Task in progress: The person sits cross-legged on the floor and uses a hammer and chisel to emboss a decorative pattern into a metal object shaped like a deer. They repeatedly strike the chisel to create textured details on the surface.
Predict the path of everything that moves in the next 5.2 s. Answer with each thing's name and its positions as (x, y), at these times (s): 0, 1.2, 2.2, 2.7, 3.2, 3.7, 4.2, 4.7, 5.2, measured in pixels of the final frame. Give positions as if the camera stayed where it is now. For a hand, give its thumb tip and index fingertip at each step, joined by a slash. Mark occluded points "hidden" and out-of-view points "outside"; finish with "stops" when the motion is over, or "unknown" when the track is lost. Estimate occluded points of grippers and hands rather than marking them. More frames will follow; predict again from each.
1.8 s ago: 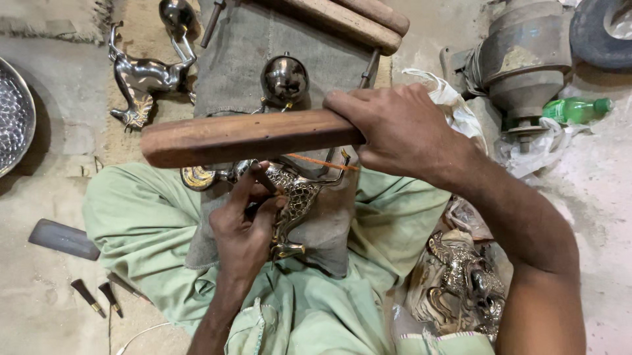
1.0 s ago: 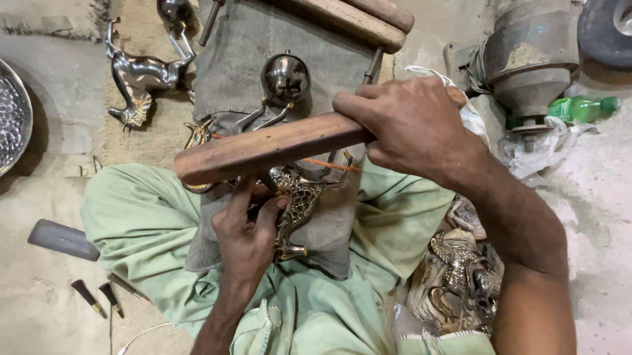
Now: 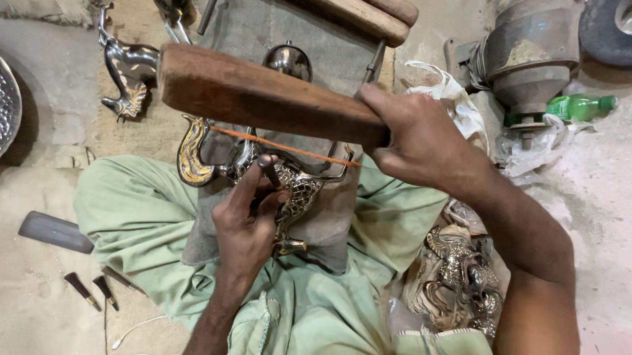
wooden mallet stick: (291, 106) (323, 108) (346, 122) (372, 100) (344, 150) (373, 166) (382, 217) (396, 228) (402, 201)
dark metal chisel: (272, 174) (285, 171) (290, 168) (291, 168) (290, 174) (289, 170) (330, 198) (332, 198) (324, 179)
left hand: (273, 195)/(265, 161) (283, 186)/(277, 151) (272, 189)/(286, 154) (266, 193)/(289, 154) (265, 193)/(287, 154) (279, 186)/(293, 154) (300, 201)/(348, 189) (305, 202)/(348, 192) (297, 193)/(338, 163)
right hand: (382, 138)/(362, 117) (383, 147)/(370, 118) (380, 151)/(380, 124) (394, 161)/(383, 125) (401, 169)/(393, 135) (413, 198)/(410, 167) (367, 244)/(389, 228) (382, 243)/(403, 231) (389, 227)/(413, 204)

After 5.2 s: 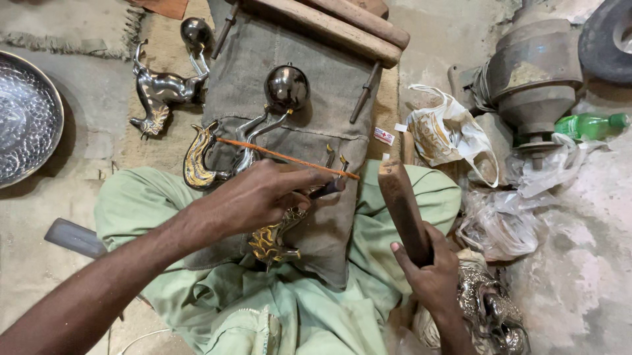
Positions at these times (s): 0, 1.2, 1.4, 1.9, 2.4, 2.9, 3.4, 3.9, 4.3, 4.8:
wooden mallet stick: (408, 219) (427, 204) (400, 196) (442, 197) (449, 193) (406, 202) (413, 211) (383, 241) (340, 226) (369, 224)
dark metal chisel: (324, 190) (324, 189) (324, 191) (328, 187) (329, 186) (330, 187) (311, 156) (243, 133) (186, 83) (198, 142)
left hand: (298, 204)/(337, 175) (299, 205)/(339, 174) (296, 205)/(338, 173) (302, 203)/(340, 171) (302, 200)/(341, 171) (311, 202)/(345, 172) (307, 174)/(323, 132) (247, 172)/(248, 120) (192, 102)/(198, 100) (204, 161)/(220, 163)
right hand: (395, 246)/(420, 222) (416, 223)/(436, 206) (418, 218)/(436, 198) (422, 219)/(438, 205) (414, 226)/(433, 206) (412, 228)/(433, 211) (401, 241)/(419, 231) (344, 273)/(360, 254) (302, 260)/(315, 222) (336, 258)/(340, 228)

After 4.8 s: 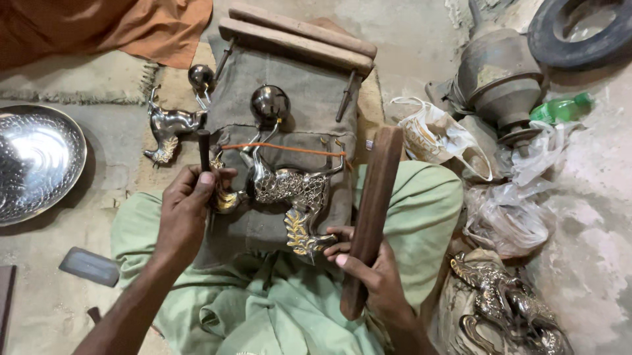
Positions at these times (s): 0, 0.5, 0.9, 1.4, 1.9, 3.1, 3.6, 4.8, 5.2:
wooden mallet stick: (370, 221) (406, 223) (419, 251) (406, 277) (434, 311) (430, 284) (402, 277) (441, 248) (429, 220)
dark metal chisel: (204, 158) (265, 146) (343, 209) (345, 219) (344, 221) (347, 204) (348, 204) (347, 176) (346, 190)
left hand: (210, 174)/(225, 178) (259, 180)/(271, 158) (317, 205)/(353, 200) (317, 211)/(352, 213) (319, 210)/(354, 213) (312, 203)/(356, 195) (315, 201)/(355, 195) (321, 192)/(362, 159) (319, 196)/(359, 179)
right hand: (341, 257)/(343, 230) (379, 271)/(408, 239) (379, 288)/(400, 272) (381, 312)/(389, 297) (371, 328)/(379, 314) (393, 323)/(408, 304) (388, 321)/(403, 306) (405, 294)/(428, 274) (408, 257)/(437, 239)

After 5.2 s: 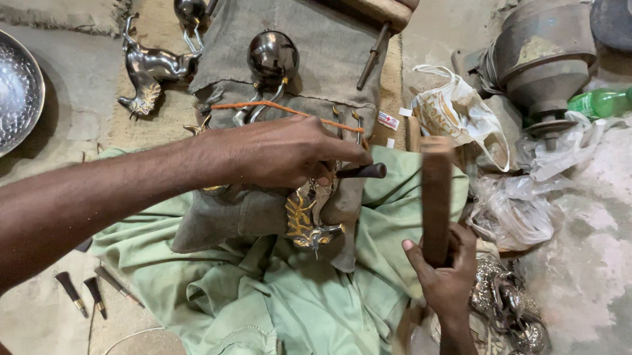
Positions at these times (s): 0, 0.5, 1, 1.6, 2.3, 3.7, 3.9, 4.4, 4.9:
wooden mallet stick: (436, 209) (448, 201) (465, 186) (473, 190) (444, 197) (500, 177) (524, 173) (433, 197) (482, 194)
left hand: (325, 176)/(374, 161) (326, 178)/(375, 147) (323, 173)/(374, 145) (323, 174)/(377, 150) (326, 175)/(368, 147) (337, 176)/(373, 155) (335, 176)/(373, 151) (333, 176)/(373, 151) (338, 177)/(379, 153)
right hand: (409, 245)/(441, 229) (431, 234)/(458, 216) (442, 222)/(466, 199) (440, 228)/(464, 204) (431, 228)/(461, 215) (440, 215)/(462, 197) (437, 215)/(462, 195) (435, 223)/(459, 206) (430, 224)/(449, 211)

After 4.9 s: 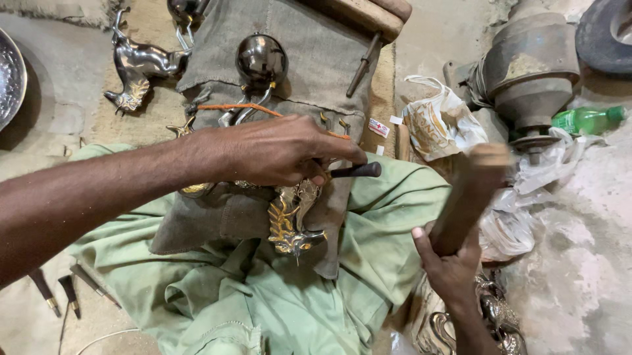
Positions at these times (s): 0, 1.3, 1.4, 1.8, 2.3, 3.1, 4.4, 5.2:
wooden mallet stick: (466, 205) (419, 213) (421, 211) (434, 205) (485, 207) (429, 202) (477, 196) (474, 205)
right hand: (415, 232)/(434, 220) (398, 242)/(431, 224) (399, 242)/(431, 223) (408, 236)/(430, 224) (424, 230)/(439, 226) (419, 234)/(447, 216) (418, 230)/(440, 219) (415, 236)/(435, 226)

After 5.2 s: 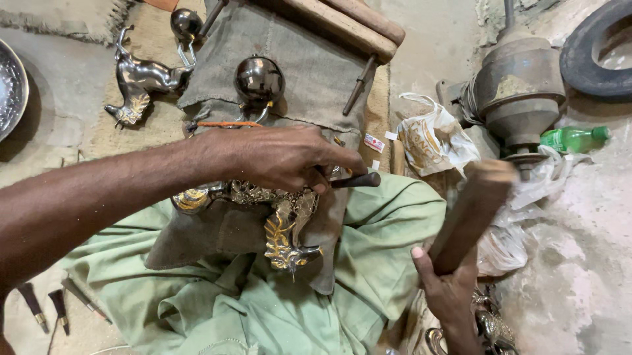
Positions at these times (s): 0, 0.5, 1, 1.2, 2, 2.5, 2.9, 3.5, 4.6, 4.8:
wooden mallet stick: (467, 221) (434, 232) (454, 240) (423, 242) (482, 261) (419, 246) (414, 246) (413, 250) (396, 132) (384, 117)
dark metal chisel: (352, 182) (360, 187) (359, 195) (358, 196) (364, 199) (366, 197) (366, 198) (364, 200) (304, 155) (302, 153)
left hand: (327, 197)/(365, 176) (329, 192)/(372, 186) (331, 193)/(375, 187) (329, 199)/(373, 189) (335, 200)/(374, 191) (334, 195)/(378, 189) (337, 195)/(375, 192) (339, 201)/(378, 198) (310, 175)/(299, 131) (311, 175)/(298, 129)
right hand: (410, 250)/(430, 241) (400, 261)/(427, 247) (408, 255)/(423, 255) (404, 260)/(426, 254) (401, 263)/(428, 253) (400, 269)/(420, 264) (396, 267)/(419, 255) (397, 273)/(422, 260) (429, 172)/(439, 128) (428, 174)/(434, 129)

